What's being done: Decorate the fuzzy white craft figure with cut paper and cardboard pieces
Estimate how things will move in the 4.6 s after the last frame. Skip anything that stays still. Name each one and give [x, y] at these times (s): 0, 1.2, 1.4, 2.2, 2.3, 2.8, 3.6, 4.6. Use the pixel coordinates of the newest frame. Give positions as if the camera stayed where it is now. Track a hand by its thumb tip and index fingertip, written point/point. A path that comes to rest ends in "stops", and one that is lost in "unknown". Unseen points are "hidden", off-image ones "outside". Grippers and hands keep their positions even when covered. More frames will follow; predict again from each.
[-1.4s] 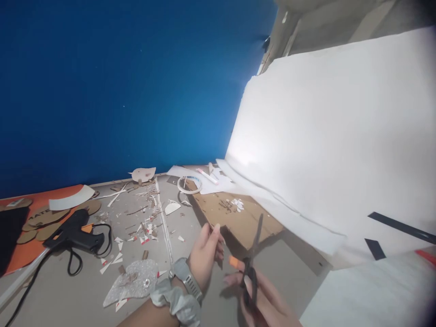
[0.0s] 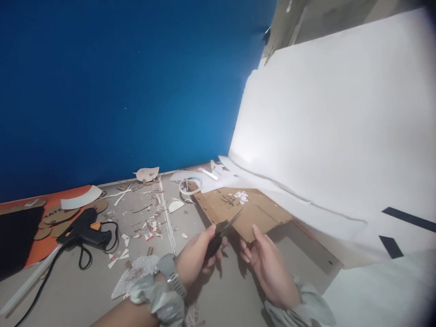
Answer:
black-handled scissors: [221, 234] [198, 272] [196, 265] [205, 232] [208, 229] [211, 228] [215, 228] [215, 226]
left hand: [213, 224]/[226, 247] [201, 276]/[187, 294] [204, 278]/[188, 297] [202, 240]/[199, 252] [204, 237]/[201, 250] [208, 230]/[208, 246] [213, 230]/[213, 247] [219, 224]/[213, 250]

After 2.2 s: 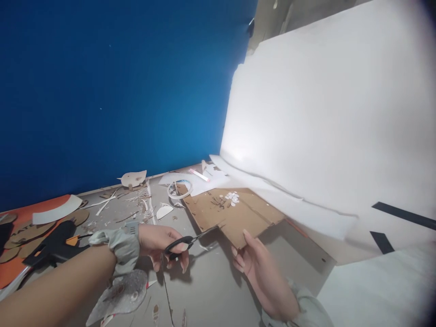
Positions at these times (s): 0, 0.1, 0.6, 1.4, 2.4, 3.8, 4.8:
black-handled scissors: [191, 240] [195, 237] [200, 234] [203, 234] stops
left hand: [187, 250]/[184, 264] [190, 246]/[187, 260] [196, 237]/[196, 255] [201, 236]/[201, 256] [205, 231]/[200, 260] [207, 232]/[199, 259] [210, 230]/[194, 256]
right hand: [243, 230]/[241, 241] [245, 228]/[241, 240] [243, 229]/[243, 241] [243, 230]/[243, 243] [242, 230]/[241, 243] [235, 235]/[232, 255] [235, 234]/[234, 254]

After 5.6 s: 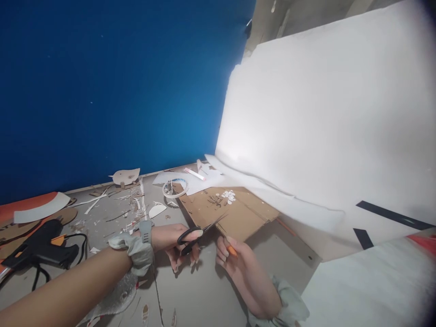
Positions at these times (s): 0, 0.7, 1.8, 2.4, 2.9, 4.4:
left hand: [206, 229]/[196, 262] [204, 235]/[192, 258] [203, 233]/[195, 260] [203, 232]/[188, 257] [201, 233]/[194, 260] [200, 232]/[184, 242]

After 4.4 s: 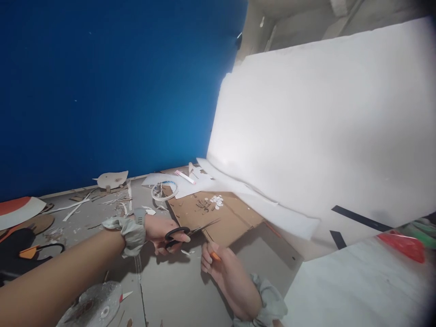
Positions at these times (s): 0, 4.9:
black-handled scissors: [188, 233] [86, 326]
narrow cardboard strip: [207, 238] [158, 241]
left hand: [189, 238]/[173, 250] outside/[83, 307]
right hand: [213, 242]/[215, 261] [165, 240]/[165, 247]

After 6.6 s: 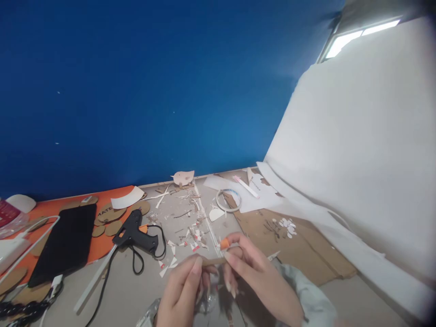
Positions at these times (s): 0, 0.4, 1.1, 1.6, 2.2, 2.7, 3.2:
narrow cardboard strip: [213, 262] [218, 261] [219, 266] [217, 268] [223, 253] [211, 250] [212, 247]
fuzzy white craft figure: [210, 291] [210, 291] [210, 291] [210, 291] [210, 291] [210, 291] [219, 300]
left hand: [200, 259]/[209, 276] [205, 254]/[206, 282] [208, 265]/[216, 293] [208, 265]/[206, 289] [198, 251]/[196, 263] [184, 303]/[180, 301] [194, 283]/[196, 279]
right hand: [228, 249]/[225, 251] [233, 245]/[233, 251] [229, 246]/[223, 248] [226, 253]/[224, 259] [237, 235]/[230, 237] [226, 248]/[225, 251] [228, 245]/[229, 253]

